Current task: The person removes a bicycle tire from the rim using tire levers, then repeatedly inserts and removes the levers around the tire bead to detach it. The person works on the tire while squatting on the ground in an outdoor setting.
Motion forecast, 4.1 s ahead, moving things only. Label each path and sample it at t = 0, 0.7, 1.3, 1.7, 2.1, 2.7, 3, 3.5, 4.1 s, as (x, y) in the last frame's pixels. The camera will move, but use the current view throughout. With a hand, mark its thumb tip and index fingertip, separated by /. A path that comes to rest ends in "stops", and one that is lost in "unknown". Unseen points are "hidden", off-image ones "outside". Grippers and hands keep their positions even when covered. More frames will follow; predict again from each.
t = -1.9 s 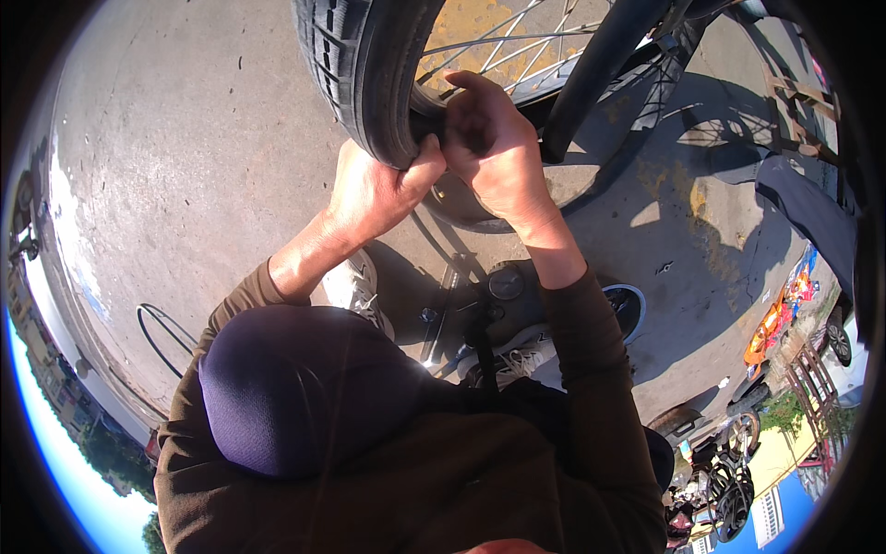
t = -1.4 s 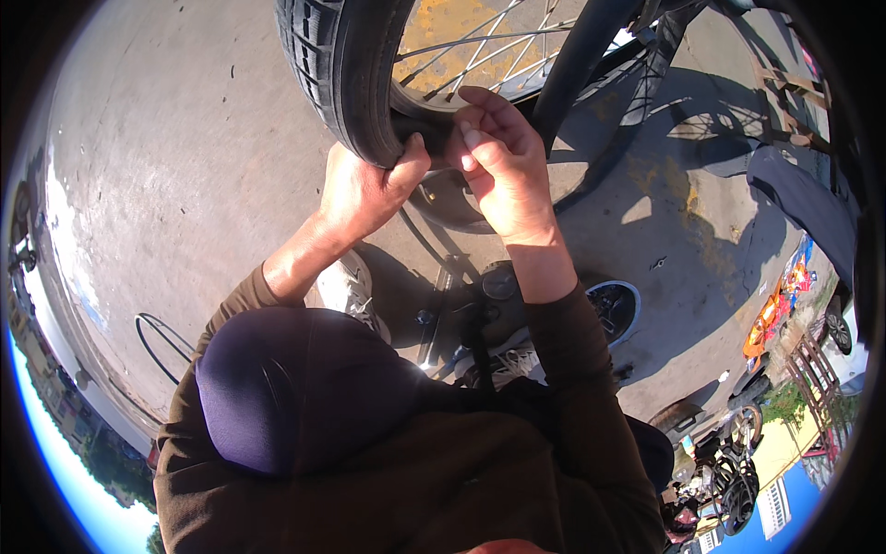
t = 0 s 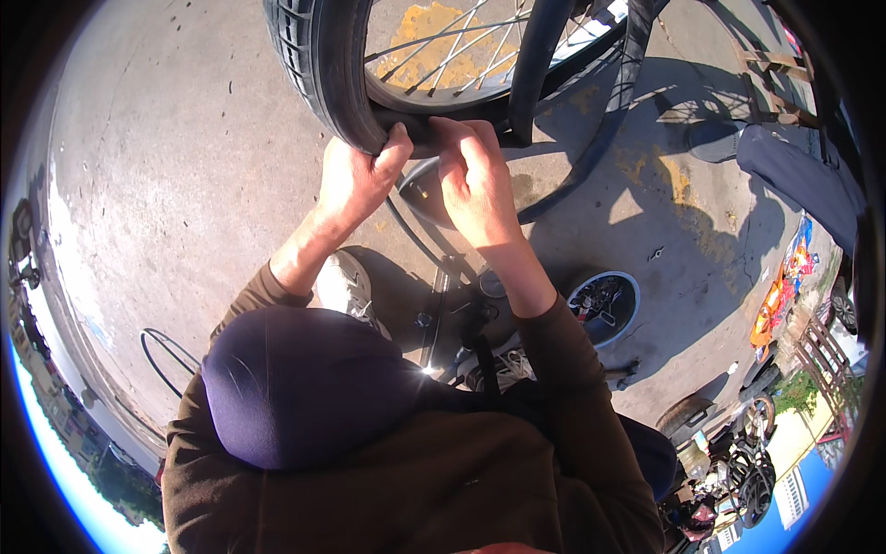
bicycle wheel with black tire: (332, 62) (321, 58) (328, 61) (324, 68) (316, 70) (315, 69) (311, 67) (307, 60) (297, 50)
right hand: (447, 158)/(435, 127) (436, 152)/(417, 118) (419, 135)/(419, 121) (418, 145)/(420, 126) (413, 143)/(415, 122) (415, 138)/(419, 119) (436, 122)/(434, 118) (430, 137)/(421, 117) (431, 150)/(416, 125)

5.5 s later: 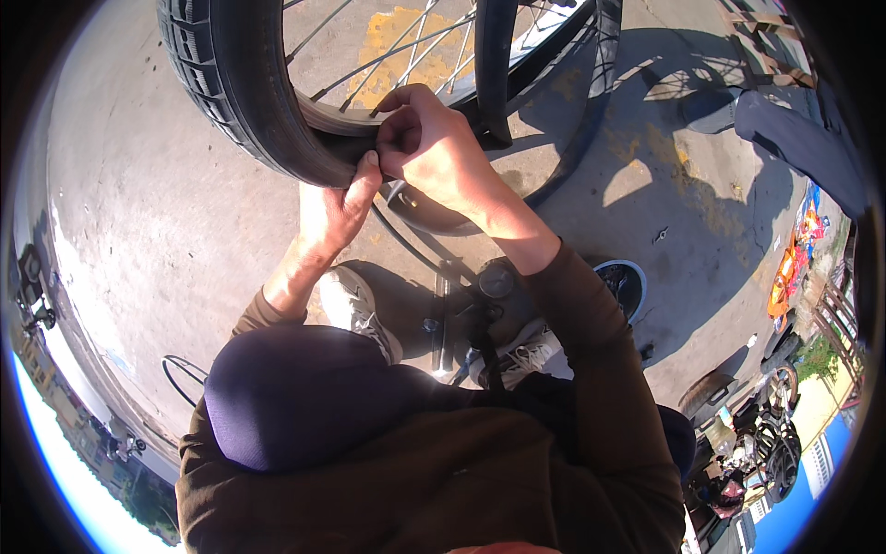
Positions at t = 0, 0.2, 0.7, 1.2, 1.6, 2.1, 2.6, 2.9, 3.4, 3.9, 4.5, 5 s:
bicycle wheel with black tire: (244, 83) (243, 79) (255, 86) (254, 88) (255, 88) (252, 87) (252, 85) (249, 83) (264, 73) (339, 12) (348, 5) outside
left hand: (374, 158)/(376, 143) (372, 156)/(375, 142) (374, 154)/(378, 143) (372, 154)/(376, 143) (373, 155)/(376, 146) (370, 153)/(375, 136) (368, 151)/(373, 142) (369, 150)/(372, 141) (365, 137)/(363, 143) (297, 141)/(320, 147) (315, 154)/(348, 144) (308, 159)/(340, 136)
right hand: (384, 156)/(388, 113) (381, 154)/(388, 125) (379, 154)/(385, 130) (379, 152)/(385, 130) (381, 152)/(385, 132) (394, 140)/(394, 126) (394, 163)/(387, 137) (394, 164)/(385, 141) (356, 187)/(366, 139) (315, 156)/(321, 134) (332, 144)/(342, 110) (333, 125)/(351, 74)

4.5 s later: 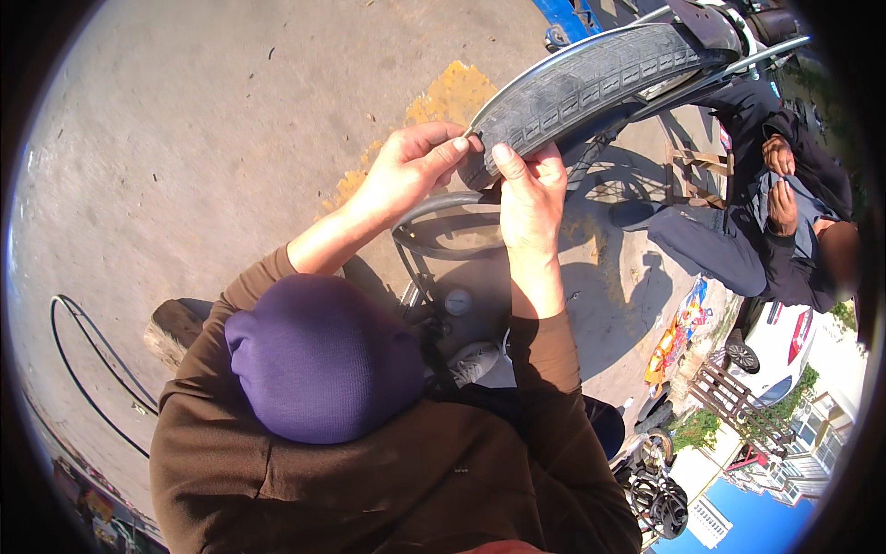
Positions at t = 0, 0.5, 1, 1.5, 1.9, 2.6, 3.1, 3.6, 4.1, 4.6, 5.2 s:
bicycle wheel with black tire: (570, 94) (583, 93) (585, 95) (586, 93) (586, 94) (586, 93) (588, 92) (589, 97) (590, 124) (521, 100) (492, 78)
thin metal pick: (469, 133) (486, 133) (495, 137) (497, 133) (501, 134) (502, 129) (507, 129) (509, 136) (518, 166) (462, 141) (443, 134)
left hand: (465, 142)/(479, 149) (483, 144)/(485, 141) (490, 149)/(487, 143) (488, 142)/(489, 147) (494, 144)/(490, 144) (490, 139)/(493, 130) (491, 140)/(492, 131) (491, 146)/(494, 137) (504, 172)/(510, 164) (454, 144)/(460, 138) (434, 136)/(441, 132)
right hand: (499, 145)/(508, 130) (526, 139)/(535, 119) (532, 138)/(539, 111) (534, 142)/(541, 114) (534, 141)/(542, 115) (526, 143)/(534, 122) (524, 148)/(536, 128) (526, 153)/(536, 137) (528, 178)/(540, 171) (474, 151)/(489, 156) (451, 144)/(467, 145)

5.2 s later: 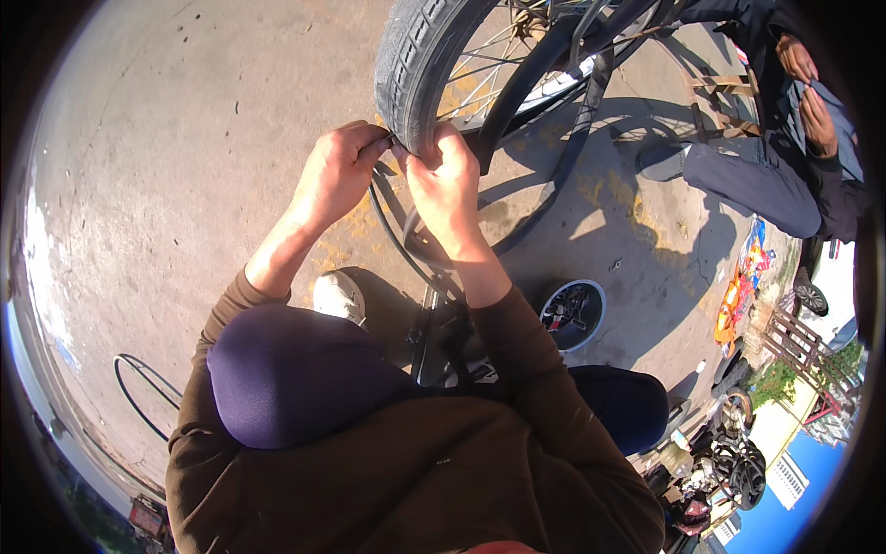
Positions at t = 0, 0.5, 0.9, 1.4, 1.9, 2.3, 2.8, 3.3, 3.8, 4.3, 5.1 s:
bicycle wheel with black tire: (418, 62) (389, 63) (379, 56) (341, 41) (316, 33) (306, 29) (304, 23) (300, 78) (299, 72) (334, 81) (318, 74)
left hand: (381, 143)/(390, 136) (374, 137)/(376, 135) (413, 145)/(380, 135) (382, 131)/(368, 142) (368, 141)/(366, 141) (369, 143)/(367, 148) (367, 145)/(362, 137) (338, 127)/(328, 108) (344, 124)/(327, 103) (365, 123)/(361, 119) (349, 116)/(335, 95)
right hand: (399, 146)/(417, 141) (397, 167)/(397, 132) (379, 151)/(391, 127) (394, 164)/(399, 126) (410, 157)/(405, 132) (406, 150)/(400, 133) (408, 149)/(396, 135) (381, 141)/(379, 131) (379, 134)/(378, 125) (406, 124)/(400, 123) (380, 134)/(381, 126)

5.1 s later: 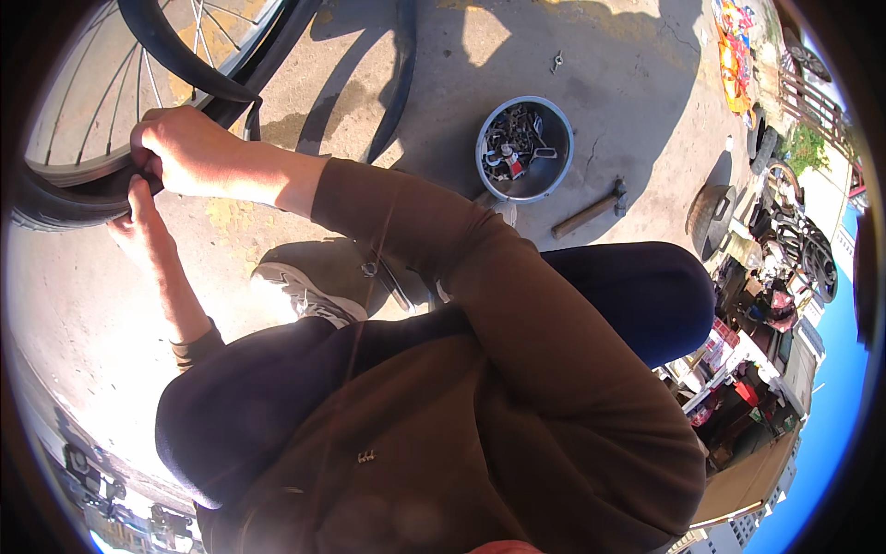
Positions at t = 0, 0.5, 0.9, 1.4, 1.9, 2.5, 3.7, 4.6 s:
bicycle wheel with black tire: (80, 198) (65, 213) (57, 212) (53, 214) (52, 210) (48, 218) (48, 215) (68, 206)
left hand: (132, 178)/(121, 169) (127, 182)/(114, 179) (126, 179)/(114, 178) (127, 183)/(112, 191) (124, 184)/(110, 190) (126, 181)/(113, 187) (124, 178)/(115, 180) (135, 174)/(113, 180)
right hand: (151, 170)/(145, 164) (145, 177)/(138, 171) (142, 174)/(141, 164) (141, 175)/(137, 166) (145, 173)/(145, 166) (149, 172)/(151, 163) (146, 173)/(149, 167) (401, 33)/(421, 40)

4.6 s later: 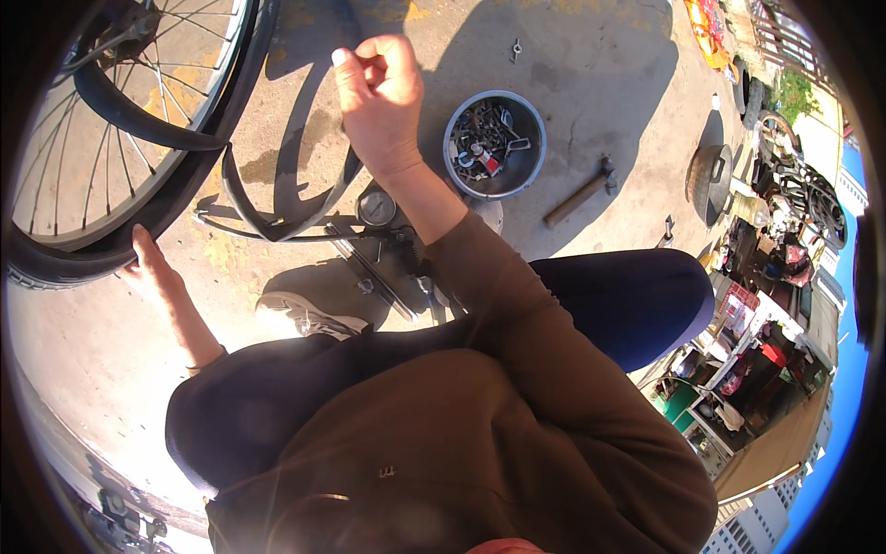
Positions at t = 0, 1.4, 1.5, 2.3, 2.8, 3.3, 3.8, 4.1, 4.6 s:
bicycle wheel with black tire: (80, 259) (93, 243) (93, 243) (90, 242) (90, 242) (89, 243) (85, 248) stops
small metal tool with wire loop handle: (515, 137) (493, 122) (493, 122) (510, 119) (502, 117) (511, 129) stops
left hand: (138, 224)/(119, 230) (140, 216)/(138, 209) (140, 216)/(139, 209) (140, 214)/(135, 210) stops
right hand: (345, 61)/(365, 64) (519, 106)/(516, 103) (520, 106)/(516, 104) (508, 115)/(510, 110) (500, 116)/(500, 112) (510, 140)/(511, 130) (513, 156)/(507, 153) (523, 154)/(517, 147) (512, 138)/(515, 139)

